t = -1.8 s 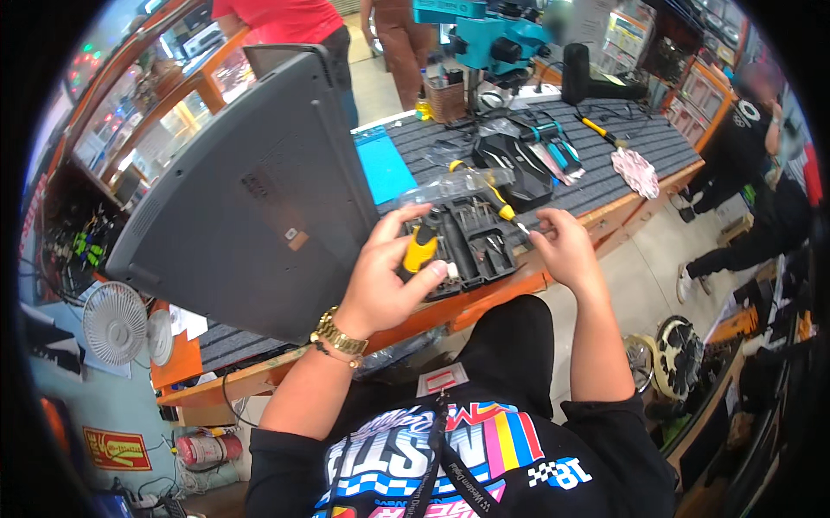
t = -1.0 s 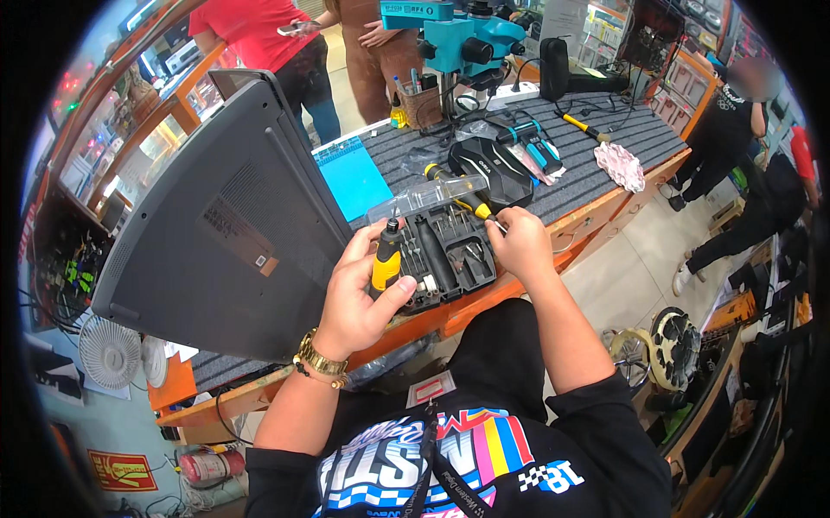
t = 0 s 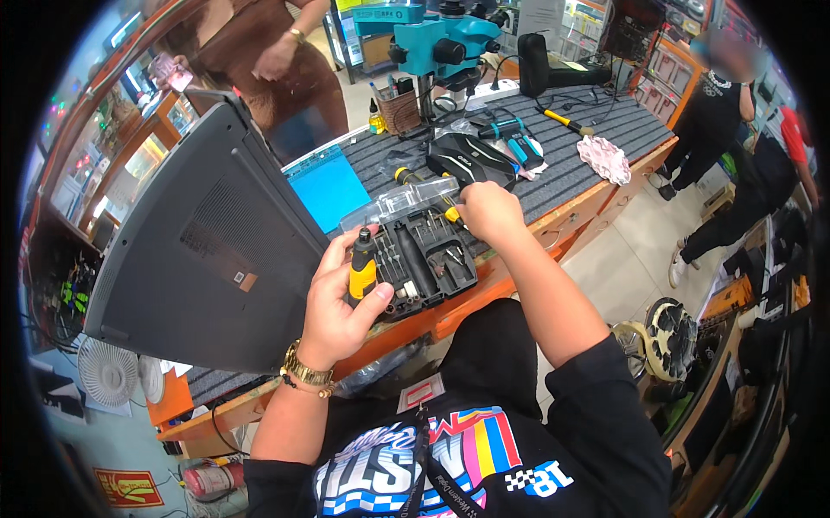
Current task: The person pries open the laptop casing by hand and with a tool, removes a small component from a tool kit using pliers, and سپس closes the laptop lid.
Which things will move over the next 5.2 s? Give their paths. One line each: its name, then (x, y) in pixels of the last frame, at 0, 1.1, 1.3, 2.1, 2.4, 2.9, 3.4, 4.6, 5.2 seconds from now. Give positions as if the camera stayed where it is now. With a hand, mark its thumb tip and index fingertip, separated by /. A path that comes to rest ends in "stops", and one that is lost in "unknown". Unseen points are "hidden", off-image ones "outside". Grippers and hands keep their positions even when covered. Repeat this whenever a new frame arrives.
yellow and black mini rotary tool: (363, 268) (363, 274) (367, 257) (372, 217) (375, 225) (380, 234) (386, 255) (399, 344) (407, 361)
blue and black utility knife: hidden (515, 172) (502, 122) (486, 200) (474, 202) (461, 218) (455, 229) (498, 278) (511, 242)
left hand: (390, 291)/(388, 264) (389, 293)/(389, 268) (391, 278)/(388, 248) (395, 222)/(387, 184) (392, 230)/(388, 191) (394, 237)/(401, 186) (402, 256)/(408, 213) (414, 315)/(443, 283) (412, 320)/(447, 299)
right hand: (464, 210)/(470, 206) (502, 150)/(499, 144) (508, 133)/(514, 130) (498, 221)/(499, 230) (473, 219)/(471, 207) (461, 235)/(460, 209) (458, 248)/(457, 203) (498, 292)/(499, 241) (503, 267)/(505, 226)

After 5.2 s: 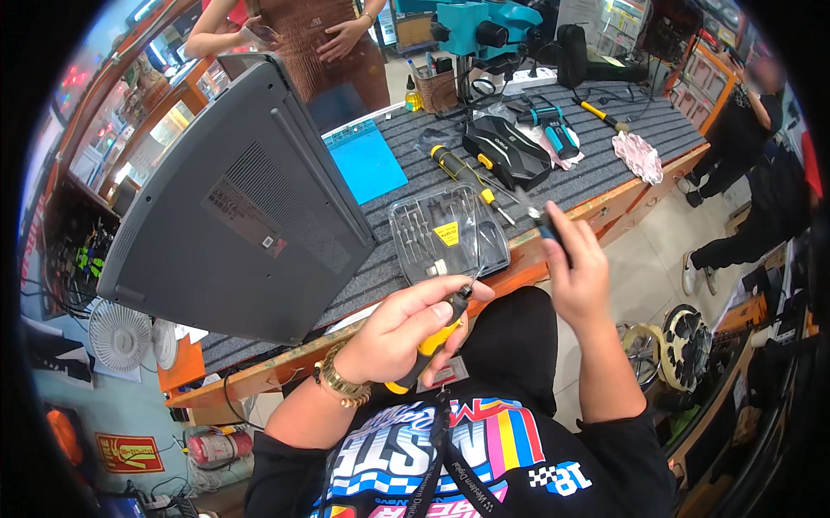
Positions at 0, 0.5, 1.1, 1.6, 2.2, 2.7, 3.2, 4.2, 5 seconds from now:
yellow and black mini rotary tool: (434, 339) (429, 332) (426, 323) (433, 336) (429, 331) (421, 319) (423, 321) (420, 324) (418, 331)
blue and black utility knife: (547, 229) (507, 276) (521, 263) (531, 231) (518, 250) (490, 269) stops
left hand: (445, 297)/(480, 280) (446, 288)/(461, 268) (443, 282)/(460, 263) (448, 289)/(474, 281) (443, 289)/(469, 279) (434, 275)/(446, 262) (429, 274)/(449, 266) (430, 278)/(459, 281) (434, 280)/(457, 283)
right hand: (537, 254)/(543, 212) (507, 292)/(506, 245) (521, 276)/(519, 232) (524, 257)/(529, 217) (512, 272)/(513, 225) (491, 290)/(488, 239) (495, 290)/(489, 246) (497, 283)/(491, 240) (486, 294)/(483, 245)

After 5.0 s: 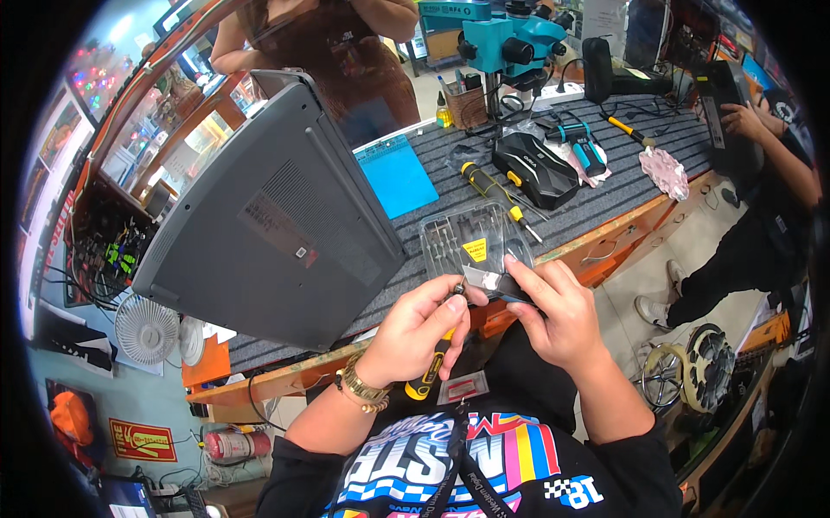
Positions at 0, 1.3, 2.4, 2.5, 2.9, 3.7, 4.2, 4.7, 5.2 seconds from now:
yellow and black mini rotary tool: (441, 343) (445, 353) (438, 343) (439, 341) (438, 340) (409, 293) (361, 233) (354, 225) (420, 321)
blue and black utility knife: (512, 289) (541, 253) (505, 292) (506, 289) (514, 289) (530, 260) (512, 273) (522, 270) (514, 269)
left hand: (458, 295)/(481, 297) (457, 297)/(473, 303) (446, 292)/(471, 297) (447, 295)/(472, 300) (445, 288)/(477, 298) (436, 273)/(419, 218) (377, 146)/(365, 95) (368, 139)/(365, 98) (437, 267)/(431, 247)
right hand: (510, 310)/(507, 261) (534, 274)/(537, 231) (507, 311)/(501, 265) (511, 301)/(506, 256) (514, 306)/(510, 260) (528, 275)/(526, 233) (515, 289)/(511, 245) (524, 287)/(519, 243) (511, 283)/(508, 230)

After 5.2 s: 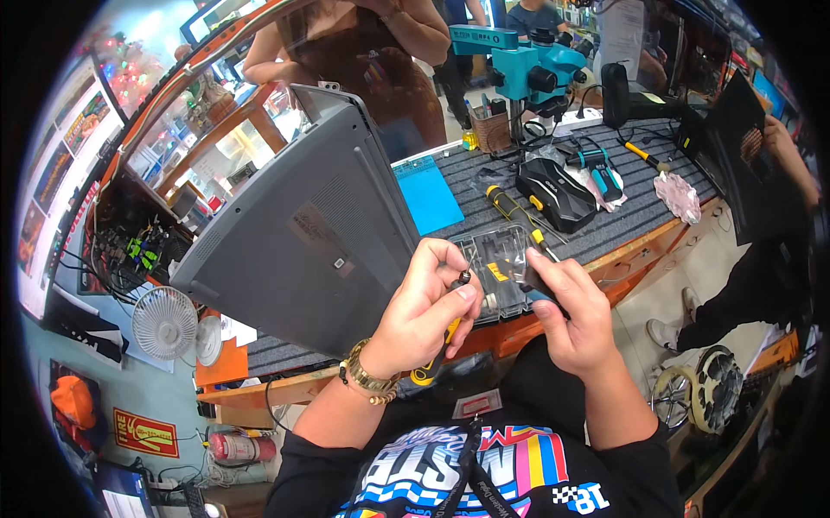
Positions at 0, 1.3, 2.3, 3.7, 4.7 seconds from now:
yellow and black mini rotary tool: (449, 332) (446, 315) (452, 351) (452, 345) (450, 352)
blue and black utility knife: (537, 286) (529, 260) (537, 272) (525, 297) (554, 277)
left hand: (467, 282)/(461, 263) (471, 293)/(463, 273) (462, 300)/(478, 294) (460, 298)/(483, 298) (463, 301)/(483, 316)
right hand: (533, 300)/(533, 250) (540, 275)/(548, 235) (534, 293)/(539, 249) (524, 312)/(525, 268) (558, 291)/(552, 292)

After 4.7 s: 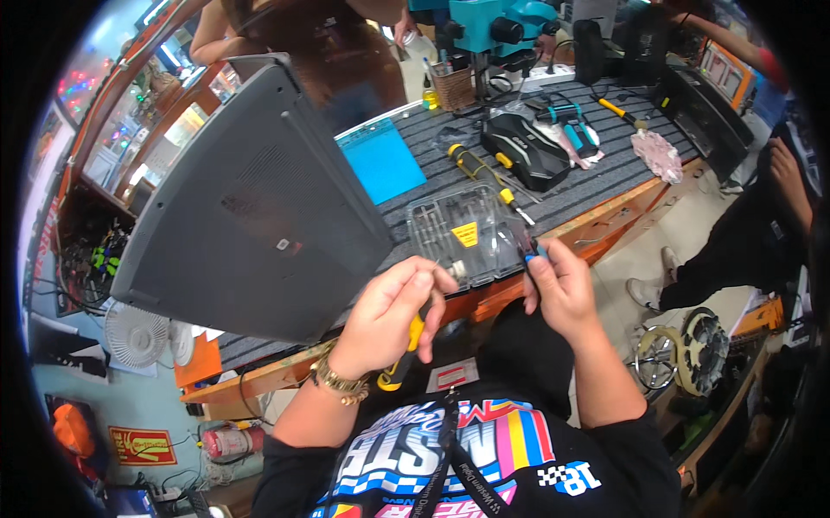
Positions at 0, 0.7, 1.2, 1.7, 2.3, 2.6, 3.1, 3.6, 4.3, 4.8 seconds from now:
gray laptop: (253, 212) (253, 212) (253, 212) (253, 212) (253, 212) (253, 212) (253, 212) (253, 212) (261, 228) (404, 236)
yellow and black mini rotary tool: (411, 337) (434, 341) (448, 343) (624, 168) (601, 156) stops
blue and black utility knife: (525, 245) (621, 146) (612, 177) stops
bit kit case with clear lid: (466, 236) (466, 236) (466, 236) (466, 236) (466, 236) (472, 246) (614, 128) stops
left hand: (425, 275)/(449, 290) (427, 336)/(428, 351) (458, 295)/(471, 301) (406, 307)/(410, 311) (452, 312)/(420, 247) (458, 323)/(435, 256) (400, 370)/(395, 327) (236, 378)/(208, 353) (265, 315)/(249, 295) (389, 371)/(382, 364)
right hand: (532, 257)/(526, 257) (617, 157)/(624, 149) (447, 369)/(442, 333) (611, 175)/(622, 173) (558, 199)/(568, 208) (515, 260)/(521, 244) (653, 150)/(638, 146) (641, 124)/(643, 140) (352, 255)/(396, 157) (531, 198)/(499, 154)

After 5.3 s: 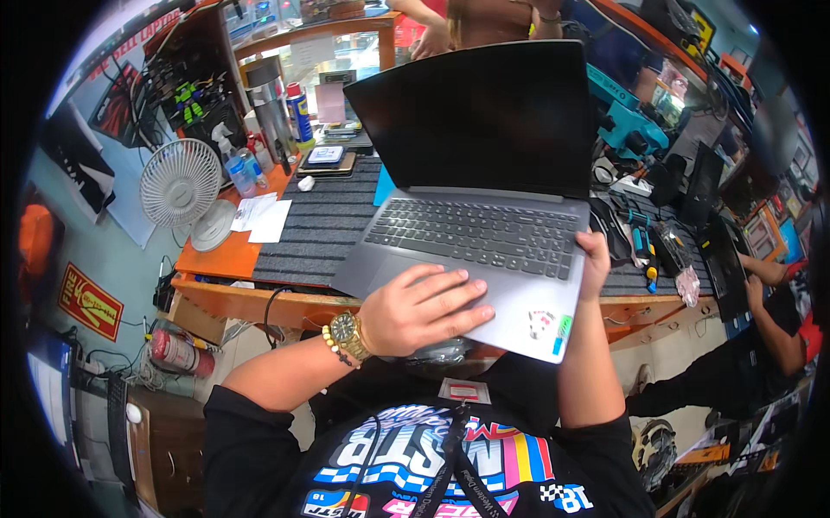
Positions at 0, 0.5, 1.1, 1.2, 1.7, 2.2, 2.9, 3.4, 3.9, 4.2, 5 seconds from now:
gray laptop: (477, 207) (433, 202) (443, 209) (451, 206) (497, 209) (505, 225) (508, 245) (508, 245) (500, 245) (487, 237) (467, 229)
left hand: (454, 319)/(484, 310) (446, 293)/(474, 279) (446, 311)/(472, 292) (443, 311)/(470, 289) (410, 108)/(414, 89) (378, 138)/(381, 123) (383, 307)/(421, 264) (379, 298)/(408, 270) (374, 301)/(398, 281) (357, 298)/(381, 277) (332, 288)/(345, 265)
right hand: (578, 234)/(550, 205) (534, 213)/(503, 198) (514, 241)/(517, 245) (514, 252)/(515, 251) (523, 304)/(531, 287) (524, 307)/(531, 287) (520, 309)/(531, 276) (526, 296)/(528, 266) (513, 306)/(515, 299) (494, 308)/(504, 279) (485, 309)/(493, 249)

